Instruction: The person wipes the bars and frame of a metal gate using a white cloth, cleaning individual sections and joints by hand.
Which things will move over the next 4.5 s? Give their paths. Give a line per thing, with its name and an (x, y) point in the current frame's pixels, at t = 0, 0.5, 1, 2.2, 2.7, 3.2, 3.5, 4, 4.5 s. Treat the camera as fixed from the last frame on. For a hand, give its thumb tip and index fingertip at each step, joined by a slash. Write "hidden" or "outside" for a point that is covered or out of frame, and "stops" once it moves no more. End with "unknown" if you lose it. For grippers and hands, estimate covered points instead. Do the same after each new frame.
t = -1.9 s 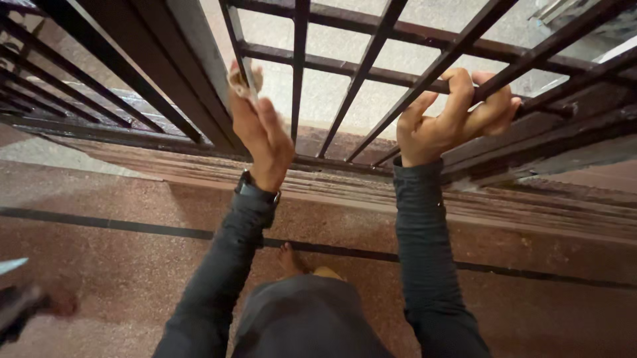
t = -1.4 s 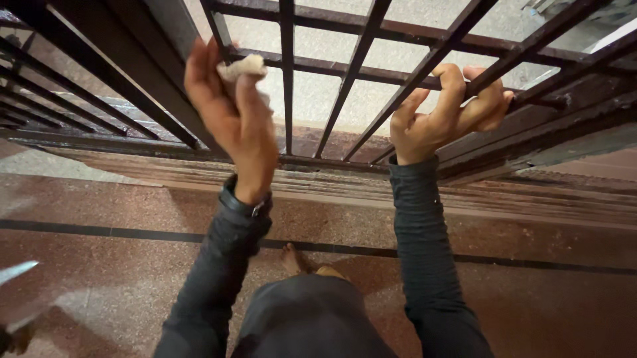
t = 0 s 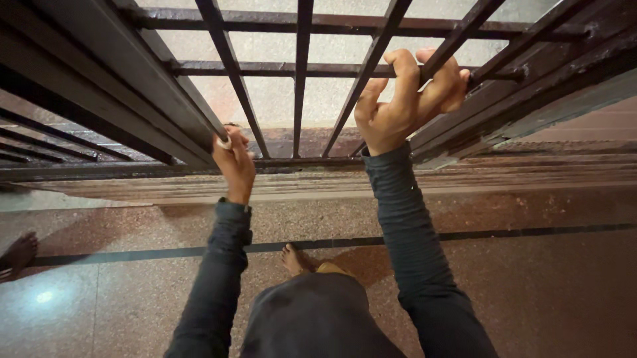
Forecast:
small white cloth: (227, 141) (219, 135) (228, 75) (235, 108) (260, 151) (274, 175) (282, 174) (289, 150) (294, 160)
left hand: (232, 131)/(237, 131) (205, 129)/(189, 102) (236, 55)/(163, 13) (276, 95)/(258, 110) (264, 140)/(272, 147) (273, 171)/(257, 154) (274, 167)/(272, 166) (292, 150)/(285, 148) (291, 165)/(288, 146)

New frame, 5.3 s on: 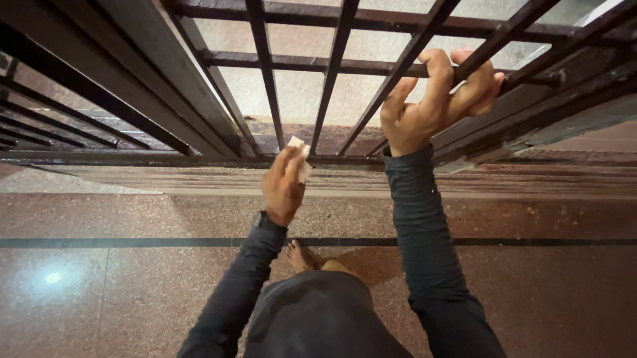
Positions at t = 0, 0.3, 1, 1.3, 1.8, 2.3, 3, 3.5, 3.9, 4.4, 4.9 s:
small white cloth: (300, 159) (302, 153) (306, 150) (309, 167) (314, 124) (317, 139) (323, 123) (319, 143) (328, 101) (317, 131) (324, 103)
left hand: (305, 158)/(303, 151) (302, 157)/(300, 148) (303, 154)/(300, 134) (308, 167)/(306, 150) (315, 116)/(327, 96) (338, 138)/(325, 134) (321, 124)/(327, 111) (317, 143)/(318, 137) (331, 106)/(324, 89) (324, 129)/(318, 123) (328, 110)/(321, 90)

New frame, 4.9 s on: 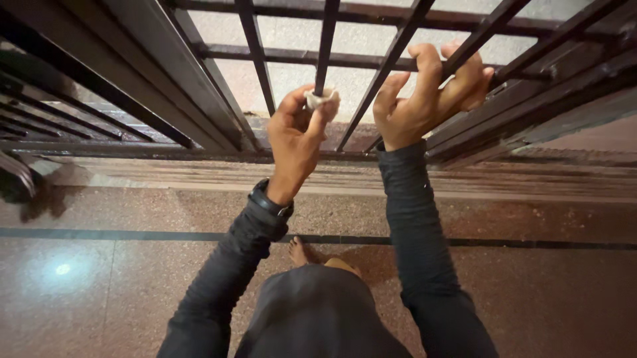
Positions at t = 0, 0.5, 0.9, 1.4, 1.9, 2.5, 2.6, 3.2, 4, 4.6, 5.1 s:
small white cloth: (320, 99) (319, 120) (304, 151) (342, 107) (353, 109) (346, 131) (349, 117) (365, 81) (359, 85) (356, 97) (353, 103)
left hand: (324, 106)/(318, 87) (320, 121)/(316, 109) (310, 160)/(307, 147) (351, 121)/(351, 105) (356, 113)/(362, 104) (352, 129)/(354, 130) (353, 121)/(358, 113) (375, 85)/(374, 81) (370, 84)/(367, 84) (365, 96)/(362, 97) (362, 101)/(358, 102)
right hand: (403, 73)/(413, 56) (400, 72)/(408, 57) (396, 73)/(403, 57) (394, 78)/(400, 61) (390, 83)/(397, 60) (390, 82)/(399, 61) (390, 82)/(400, 61) (396, 70)/(404, 51) (429, 103)/(420, 108) (428, 103)/(418, 121) (428, 105)/(413, 118)

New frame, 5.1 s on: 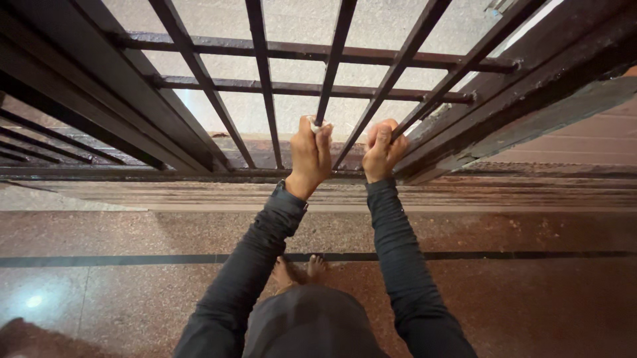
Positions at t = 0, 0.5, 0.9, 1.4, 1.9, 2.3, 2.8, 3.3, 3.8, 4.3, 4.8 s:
small white cloth: (317, 126) (313, 139) (314, 147) (320, 108) (312, 135) (310, 147) (309, 153) (317, 110) (314, 131) (309, 137) (313, 136)
left hand: (325, 125)/(323, 126) (321, 138)/(318, 139) (322, 147)/(322, 146) (330, 108)/(330, 110) (322, 129)/(320, 137) (317, 142)/(316, 150) (319, 150)/(318, 152) (330, 106)/(327, 111) (323, 127)/(321, 130) (320, 133)/(318, 137) (320, 133)/(322, 133)

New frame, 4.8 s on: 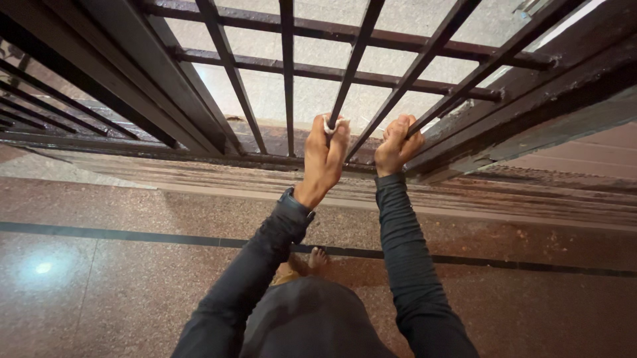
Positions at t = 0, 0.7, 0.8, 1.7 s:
small white cloth: (334, 125) (337, 112) (334, 120) (336, 122)
left hand: (343, 122)/(344, 123) (348, 109)/(345, 110) (345, 120)/(343, 121) (320, 141)/(332, 120)

